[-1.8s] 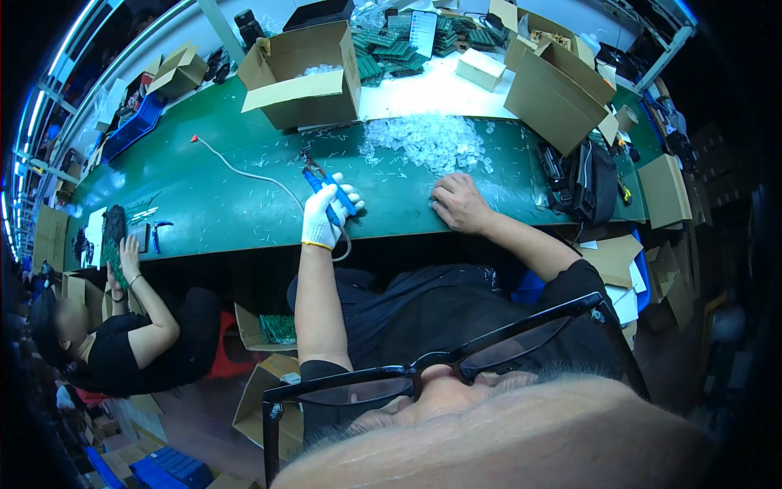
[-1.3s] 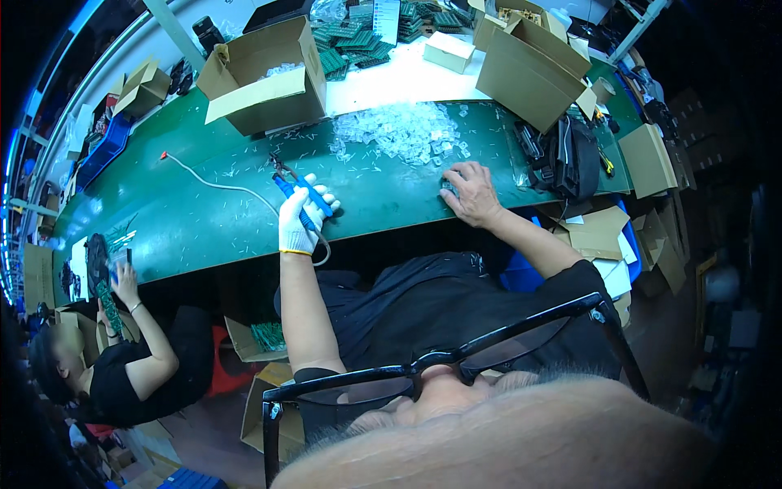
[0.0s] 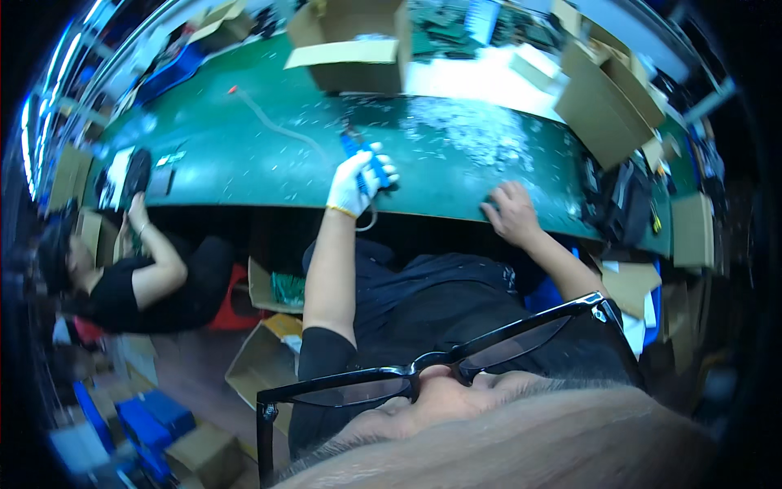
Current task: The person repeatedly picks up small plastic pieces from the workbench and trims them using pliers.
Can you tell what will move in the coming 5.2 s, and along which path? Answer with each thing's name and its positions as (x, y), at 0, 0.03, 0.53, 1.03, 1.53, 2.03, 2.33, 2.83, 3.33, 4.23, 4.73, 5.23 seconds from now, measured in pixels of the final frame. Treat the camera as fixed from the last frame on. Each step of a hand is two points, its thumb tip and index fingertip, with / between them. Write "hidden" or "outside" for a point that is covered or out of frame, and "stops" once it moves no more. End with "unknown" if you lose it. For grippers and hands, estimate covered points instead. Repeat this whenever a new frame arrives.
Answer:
blue-handled pliers: (362, 156) (360, 157) (355, 152) (355, 149) (356, 150) (357, 152) (355, 159) (352, 155) (343, 157) (352, 157) stops
handful of clear plastic pieces: (492, 202) (494, 202) (503, 205) (500, 188) (502, 186) (508, 177) (491, 104) (347, 4) hidden hidden hidden hidden
few clear plastic pieces: hidden hidden hidden hidden hidden hidden hidden hidden hidden (519, 198) (499, 113) outside
left hand: (362, 153)/(376, 146) (365, 152)/(378, 145) (365, 154)/(373, 150) (364, 153)/(373, 149) (364, 152)/(375, 148) (360, 154)/(378, 148) (353, 155)/(375, 147) (350, 153)/(374, 146) (338, 153)/(367, 145) (346, 154)/(373, 149) stops
right hand: (484, 206)/(491, 196) (488, 207)/(495, 197) (496, 204)/(504, 200) (492, 183)/(506, 187) (494, 181)/(502, 184) (495, 173)/(504, 180) (475, 98)/(481, 104) (319, 4)/(350, 7) (485, 104)/(484, 87) (516, 203)/(516, 196) (494, 118)/(490, 110) (371, 1)/outside

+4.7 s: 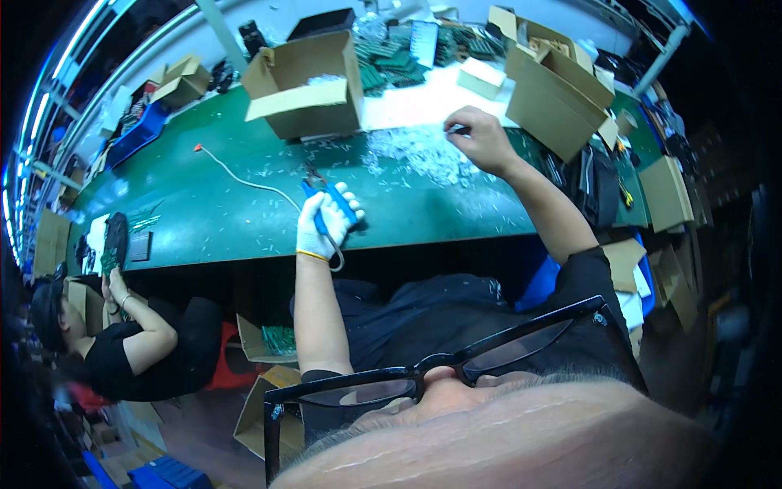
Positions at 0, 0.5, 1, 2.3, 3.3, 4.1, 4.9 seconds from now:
blue-handled pliers: (323, 196) (320, 195) (320, 194) (387, 197) (398, 205) (412, 206) (417, 205)
few clear plastic pieces: (456, 130) (321, 33) hidden hidden hidden hidden hidden
left hand: (317, 192)/(343, 184) (313, 192)/(341, 183) (313, 194)/(341, 185) (403, 213)/(391, 199) (413, 224)/(403, 210) (426, 229)/(416, 211) (432, 229)/(420, 212)
right hand: (452, 135)/(447, 129) (320, 41)/(316, 35) (441, 183)/(434, 173) (443, 165)/(435, 147) (443, 175)/(435, 167) (439, 166)/(438, 163) (437, 164)/(435, 164)

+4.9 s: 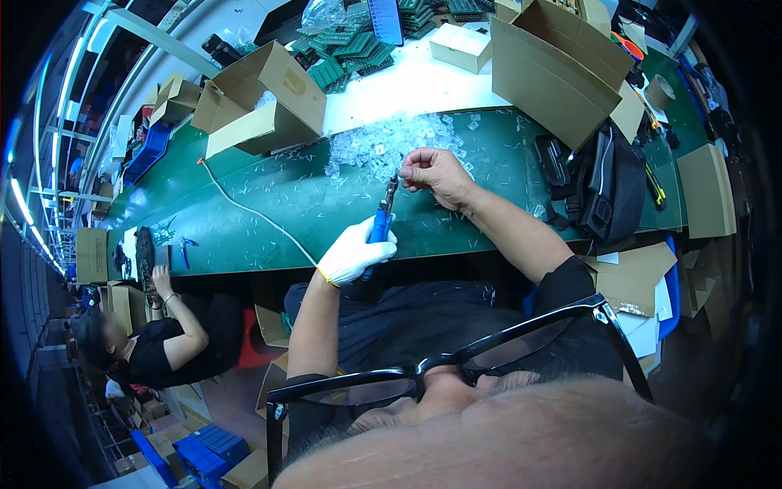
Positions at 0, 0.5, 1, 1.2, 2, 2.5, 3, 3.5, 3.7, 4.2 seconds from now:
blue-handled pliers: (382, 218) (370, 211) (347, 211) (348, 212) (347, 211) (370, 220) (375, 223) (375, 227) stops
small clear plastic piece: (401, 176) (400, 181) (400, 216) stops
left hand: (394, 247)/(391, 222) (385, 235)/(384, 218) (361, 226)/(367, 209) (362, 226)/(367, 209) (361, 225)/(368, 209) (382, 246)/(379, 231) (386, 251)/(383, 239) (379, 259)/(386, 233) stops
right hand: (401, 169)/(401, 168) (399, 176)/(400, 174) (406, 197)/(398, 189) (417, 189)/(407, 178) (414, 184)/(404, 170) (405, 174)/(400, 155) (403, 177)/(399, 157) (401, 182)/(396, 159) stops

